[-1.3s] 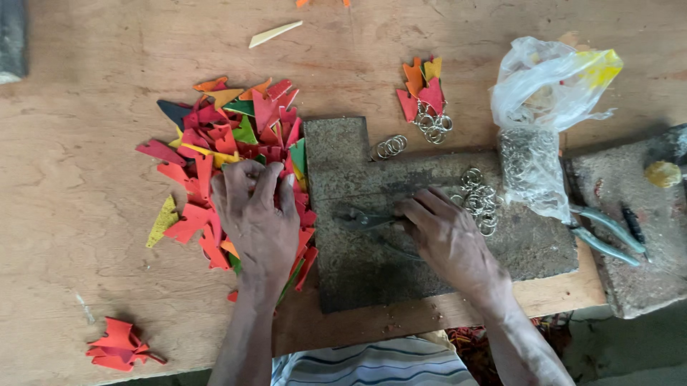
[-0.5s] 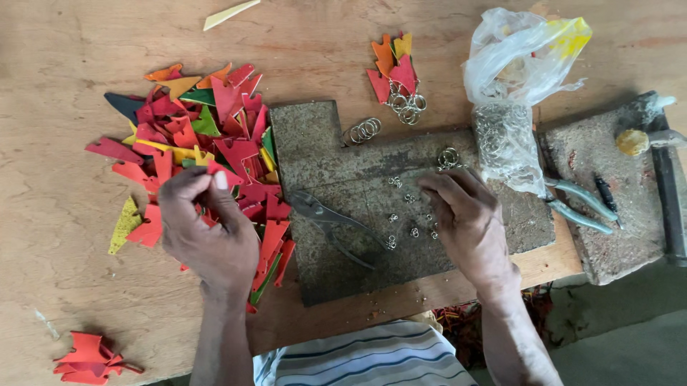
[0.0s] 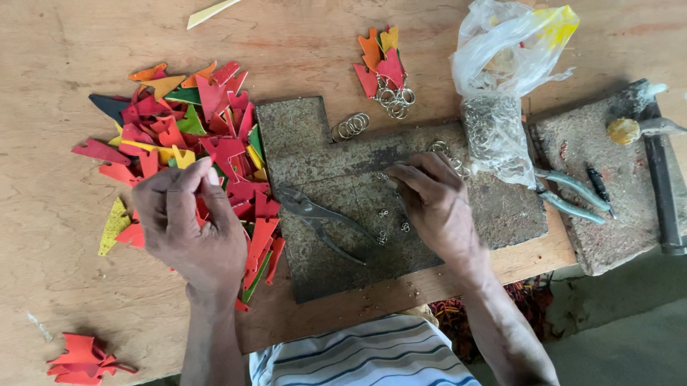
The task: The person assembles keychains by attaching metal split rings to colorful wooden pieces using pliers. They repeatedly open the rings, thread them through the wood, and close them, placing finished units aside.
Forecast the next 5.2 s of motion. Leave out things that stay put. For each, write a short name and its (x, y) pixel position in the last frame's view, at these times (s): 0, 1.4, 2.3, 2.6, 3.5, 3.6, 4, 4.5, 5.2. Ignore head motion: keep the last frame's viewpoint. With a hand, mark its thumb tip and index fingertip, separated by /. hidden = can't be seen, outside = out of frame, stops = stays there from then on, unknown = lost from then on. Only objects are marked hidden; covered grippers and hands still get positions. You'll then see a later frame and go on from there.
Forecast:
red wooden piece: (204, 198) (333, 214) (347, 228) (342, 222) (356, 213) (360, 213) (337, 236) (335, 236) (362, 204)
small metal jump ring: (384, 177) (357, 200) (360, 216) (361, 210) (361, 205) (362, 205) (359, 206) (355, 206) (363, 198)
metal split ring with chain: hidden hidden hidden hidden hidden hidden (424, 183) (392, 200) (379, 193)
left hand: (207, 175)/(204, 164) (347, 211)/(349, 197) (354, 228)/(356, 219) (357, 223)/(353, 204) (354, 216)/(356, 206) (356, 220)/(358, 210) (353, 217)/(353, 208) (355, 220)/(351, 207) (365, 212)/(360, 212)
right hand: (392, 178)/(388, 171) (366, 194)/(371, 172) (366, 222)/(372, 220) (365, 213)/(373, 211) (405, 199)/(397, 194) (429, 175)/(425, 166) (420, 174)/(423, 175) (398, 183)/(395, 180) (386, 179)/(387, 172)

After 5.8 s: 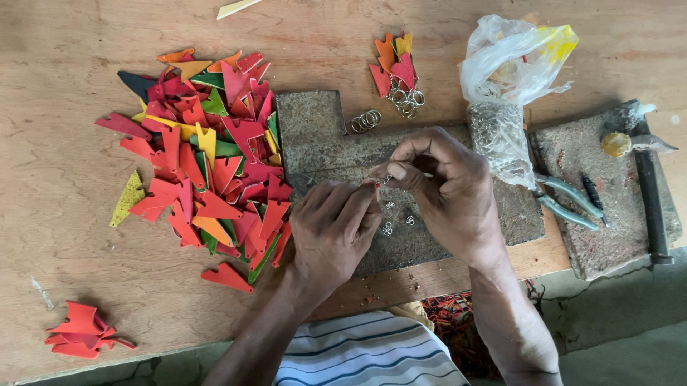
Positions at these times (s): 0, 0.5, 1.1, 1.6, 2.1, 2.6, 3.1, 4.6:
red wooden piece: (375, 188) (375, 186) (360, 208) (359, 209) (353, 210) (342, 198) hidden hidden
small metal jump ring: (377, 180) (377, 178) (377, 176) (379, 175) (375, 173) (370, 167) hidden hidden
metal split ring with chain: (388, 179) (387, 177) (387, 175) (388, 174) (387, 172) (377, 167) hidden hidden
left hand: (372, 198)/(370, 193) (374, 190)/(369, 193) (376, 189)/(369, 184) (378, 188)/(370, 181) (371, 188)/(364, 176) (366, 183)/(362, 171) (372, 191)/(372, 180) (367, 199)/(369, 178)
right hand: (391, 166)/(395, 161) (394, 163)/(401, 153) (393, 163)/(399, 156) (395, 161)/(396, 153) (397, 160)/(401, 151) (387, 179)/(385, 161) (384, 188)/(385, 177) (378, 181)/(384, 180)

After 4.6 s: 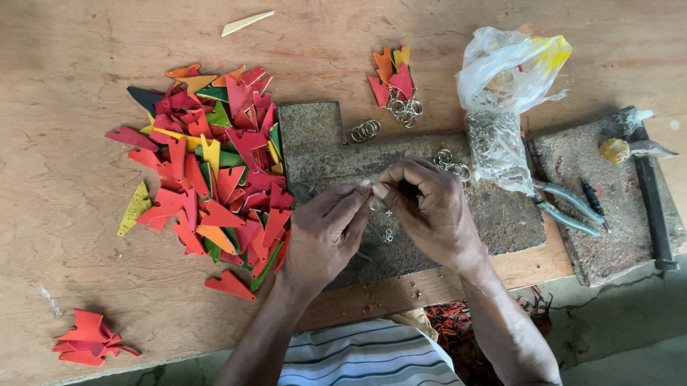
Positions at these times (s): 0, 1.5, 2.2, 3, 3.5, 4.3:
dark metal slip-joint pliers: (363, 254) (363, 254) (368, 220) (373, 186) (380, 179) (422, 165)
red wooden piece: hidden hidden (346, 189) (338, 188) (358, 200) (349, 220)
left hand: (366, 207)/(368, 186) (361, 204)/(361, 181) (343, 197)/(340, 179) (337, 194)/(332, 177) (359, 208)/(355, 190) (377, 218)/(379, 205)
right hand: (377, 189)/(382, 187) (377, 184)/(379, 183) (335, 249)/(341, 209) (373, 207)/(377, 207) (371, 199)/(374, 204) (401, 180)/(390, 175)

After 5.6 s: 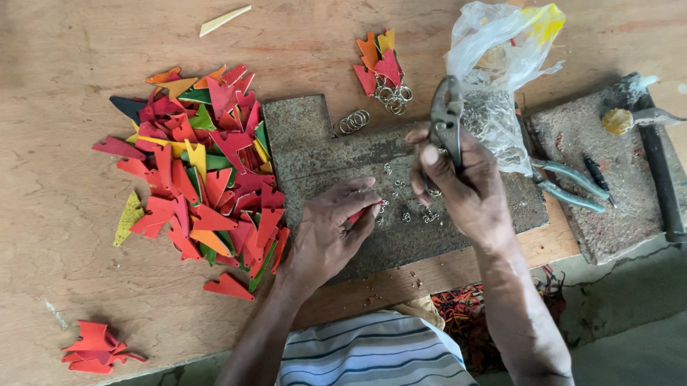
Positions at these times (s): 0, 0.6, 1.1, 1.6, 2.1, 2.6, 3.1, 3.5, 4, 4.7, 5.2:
dark metal slip-joint pliers: (445, 131) (431, 207) (418, 203) (417, 201) (415, 201) (417, 205) (418, 199) (417, 199) (414, 199) (407, 197) (432, 173)
red wooden piece: (357, 216) (343, 212) (364, 199) hidden hidden hidden (363, 197) (365, 197) hidden hidden (335, 220)
left hand: (373, 213)/(376, 198) (359, 205)/(360, 185) (362, 202)/(362, 186) (361, 204)/(362, 188) (359, 209)/(360, 187) (363, 210)/(364, 191) (361, 203)/(361, 189) (362, 205)/(362, 188) (360, 209)/(362, 190) (360, 208)/(360, 188) (352, 205)/(355, 188)
right hand: (426, 152)/(408, 140) (445, 211)/(425, 176) (430, 208)/(416, 172) (431, 208)/(409, 172) (430, 209)/(411, 174) (424, 208)/(419, 183) (438, 207)/(423, 179) (438, 209)/(419, 178) (435, 208)/(418, 176) (409, 197)/(422, 184) (421, 178)/(413, 178)

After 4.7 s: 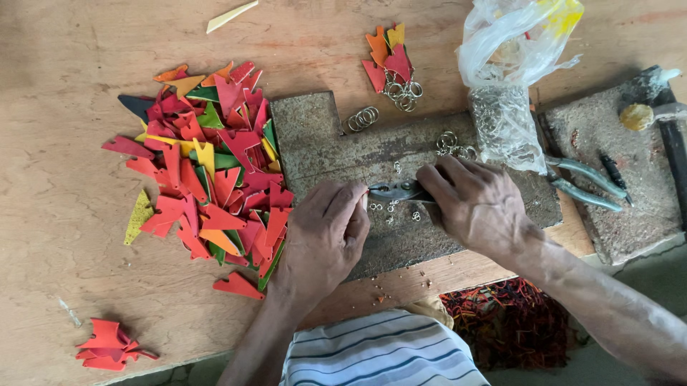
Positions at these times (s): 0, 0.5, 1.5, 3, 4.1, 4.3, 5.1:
dark metal slip-joint pliers: (413, 192) (439, 167) (414, 180) (427, 203) (419, 200) (414, 196) (408, 198)
red wooden piece: hidden (340, 217) (381, 198) (388, 213) (372, 200) (357, 206) (353, 231)
metal split ring with chain: hidden hidden hidden (390, 208) hidden hidden (382, 225)
left hand: (365, 205)/(365, 185) (357, 201)/(359, 184) (379, 212)/(378, 191) (381, 223)/(383, 209) (362, 209)/(368, 191) (360, 202)/(359, 184) (378, 215)/(371, 196)
right hand: (415, 193)/(428, 178) (427, 173)/(419, 172) (417, 197)/(398, 208) (393, 217)/(404, 204) (410, 216)/(403, 189) (413, 199)/(401, 172) (394, 192)/(406, 162)

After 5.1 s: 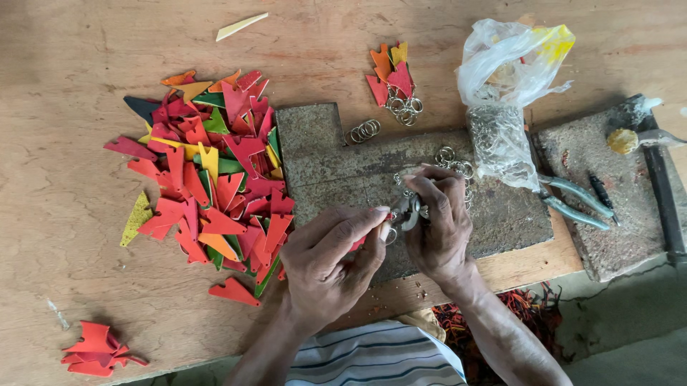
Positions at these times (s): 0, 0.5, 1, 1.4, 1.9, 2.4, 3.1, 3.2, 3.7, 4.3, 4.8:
dark metal slip-joint pliers: (412, 210) (411, 210) (410, 209) (409, 209) (429, 198) (420, 205) (417, 201) (416, 201) (418, 191) (393, 221) (398, 235)
red wooden piece: (361, 240) (361, 246) (361, 249) (358, 248) (373, 211) (382, 219) (385, 213) (385, 213) (388, 212) (357, 217) (359, 247)
left hand: (385, 225)/(380, 207) (386, 230)/(382, 211) (383, 230)/(381, 212) (383, 228)/(379, 210) (366, 221)/(367, 200) (377, 230)/(376, 219) (379, 225)/(381, 211) (381, 226)/(380, 212) (390, 223)/(388, 204) (385, 232)/(388, 220) (379, 229)/(389, 221)
right hand: (398, 204)/(412, 175) (393, 191)/(406, 172) (396, 187)/(405, 178) (391, 194)/(402, 182) (400, 208)/(399, 208) (400, 219)/(396, 206) (399, 218)/(394, 204) (397, 219)/(393, 204) (392, 223)/(397, 206) (402, 222)/(402, 209) (398, 240)/(392, 221)

